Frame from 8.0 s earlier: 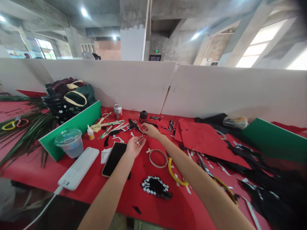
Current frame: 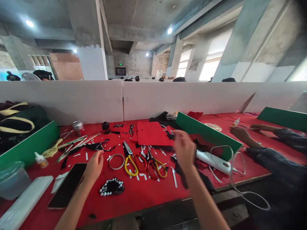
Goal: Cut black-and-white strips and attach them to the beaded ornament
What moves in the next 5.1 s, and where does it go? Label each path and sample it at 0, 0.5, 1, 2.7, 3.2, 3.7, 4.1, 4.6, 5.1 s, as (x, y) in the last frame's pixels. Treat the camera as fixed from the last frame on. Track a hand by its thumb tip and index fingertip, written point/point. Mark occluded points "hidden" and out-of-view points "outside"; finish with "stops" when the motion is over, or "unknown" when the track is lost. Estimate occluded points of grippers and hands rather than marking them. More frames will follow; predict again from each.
left hand: (102, 155)/(104, 151) (111, 157)/(111, 155) (114, 155)/(114, 156) (114, 154)/(114, 154) (113, 155)/(115, 155) (114, 155)/(116, 155) (113, 154)/(115, 154) (115, 153)/(115, 153) (111, 147)/(114, 147)
right hand: (175, 134)/(170, 132) (130, 148)/(128, 148) (150, 142)/(144, 139) unknown

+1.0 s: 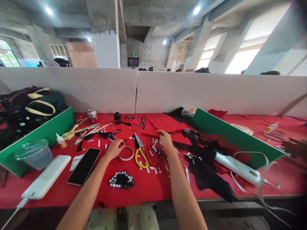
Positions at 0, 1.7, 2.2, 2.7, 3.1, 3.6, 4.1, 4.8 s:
left hand: (125, 145)/(125, 146) (124, 143)/(124, 144) (124, 144)/(125, 145) (124, 145)/(126, 145) (124, 144)/(126, 144) (125, 143)/(126, 143) (122, 137)/(125, 137) (124, 139)/(123, 136)

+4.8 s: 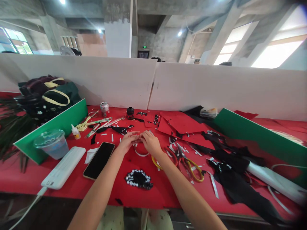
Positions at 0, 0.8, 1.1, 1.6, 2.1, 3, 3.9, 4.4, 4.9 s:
black ornament with pearl beads: (139, 180) (139, 180) (139, 180) (139, 180) (139, 180) (139, 180) (138, 179) (141, 155) (135, 140)
left hand: (140, 136)/(139, 132) (140, 136)/(139, 133) (140, 137)/(138, 132) (139, 138)/(138, 133) (140, 138)/(138, 133) (141, 138)/(139, 134) (140, 176)/(142, 172) (143, 150)/(140, 148) (133, 133)/(133, 134)
right hand: (141, 137)/(140, 138) (142, 136)/(141, 137) (142, 138)/(141, 139) (142, 138)/(141, 139) (142, 138)/(141, 138) (142, 138)/(140, 138) (155, 129)/(155, 130) (154, 130)/(153, 130) (146, 136)/(145, 136)

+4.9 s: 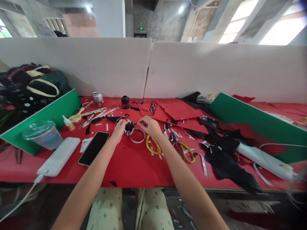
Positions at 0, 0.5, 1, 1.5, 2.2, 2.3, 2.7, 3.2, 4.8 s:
black ornament with pearl beads: (129, 128) (130, 128) (129, 128) (128, 127) (134, 128) (135, 129) (136, 151) (137, 156) (129, 137)
thin roll of tape: (137, 135) (137, 135) (137, 135) (137, 135) (137, 135) (137, 135) (137, 135) (139, 134) (156, 123)
left hand: (127, 122)/(126, 123) (128, 122)/(125, 120) (133, 126)/(128, 119) (133, 128)/(125, 116) (134, 128)/(134, 122) (134, 130)/(135, 122) (136, 148)/(142, 143) (135, 156)/(142, 152) (123, 129)/(126, 126)
right hand: (139, 124)/(138, 123) (136, 126)/(134, 126) (136, 127)/(133, 127) (138, 123)/(135, 122) (140, 124)/(140, 120) (141, 123)/(139, 119) (140, 125)/(140, 125) (146, 130)/(142, 129) (143, 125)/(142, 125)

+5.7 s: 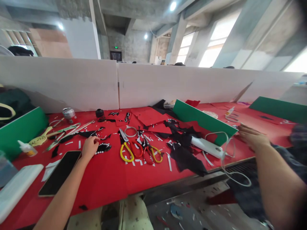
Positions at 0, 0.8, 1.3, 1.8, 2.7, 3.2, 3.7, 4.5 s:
black fabric scrap: (89, 134) (89, 134) (96, 133) (108, 120) (110, 124) stops
left hand: (96, 142)/(100, 141) (99, 145)/(103, 142) (102, 143)/(105, 143) (102, 144)/(106, 144) (98, 141)/(102, 142) (97, 136)/(100, 136) (93, 137)/(92, 133) (103, 139)/(104, 139)

